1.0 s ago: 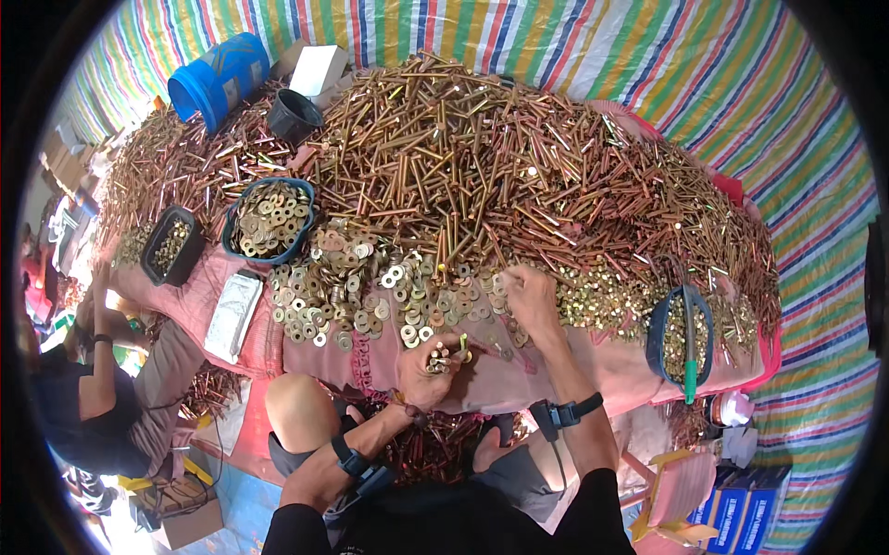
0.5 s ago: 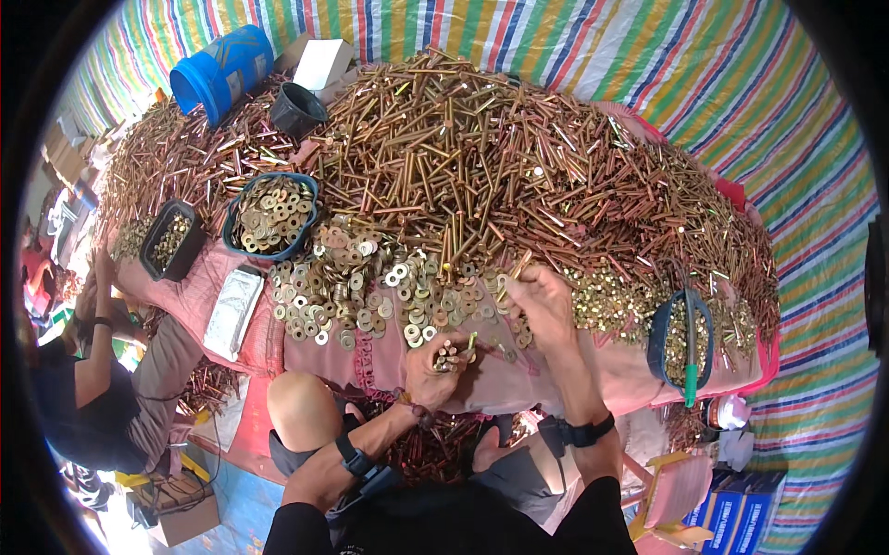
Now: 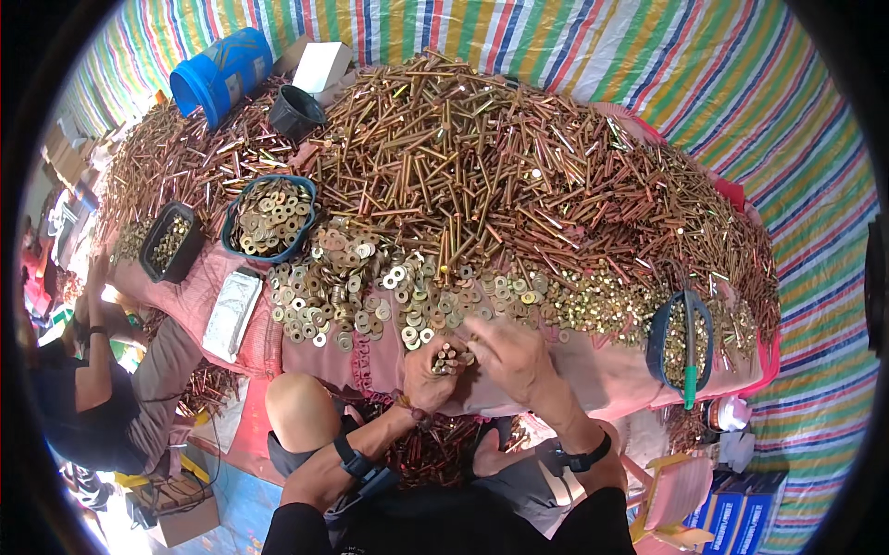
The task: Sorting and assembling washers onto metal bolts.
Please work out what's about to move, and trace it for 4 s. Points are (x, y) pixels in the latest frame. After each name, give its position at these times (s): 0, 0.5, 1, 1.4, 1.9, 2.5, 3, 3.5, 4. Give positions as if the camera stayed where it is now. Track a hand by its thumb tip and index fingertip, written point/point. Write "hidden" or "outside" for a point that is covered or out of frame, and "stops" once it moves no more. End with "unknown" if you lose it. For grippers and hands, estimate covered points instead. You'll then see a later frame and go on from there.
right hand: (479, 342)/(476, 307) (524, 285)/(526, 281) (496, 273)/(507, 271) (512, 284)/(514, 298) (519, 271)/(517, 265) (520, 263)/(522, 251) (518, 265)/(524, 253) (505, 266)/(509, 259) (512, 264)/(519, 265)

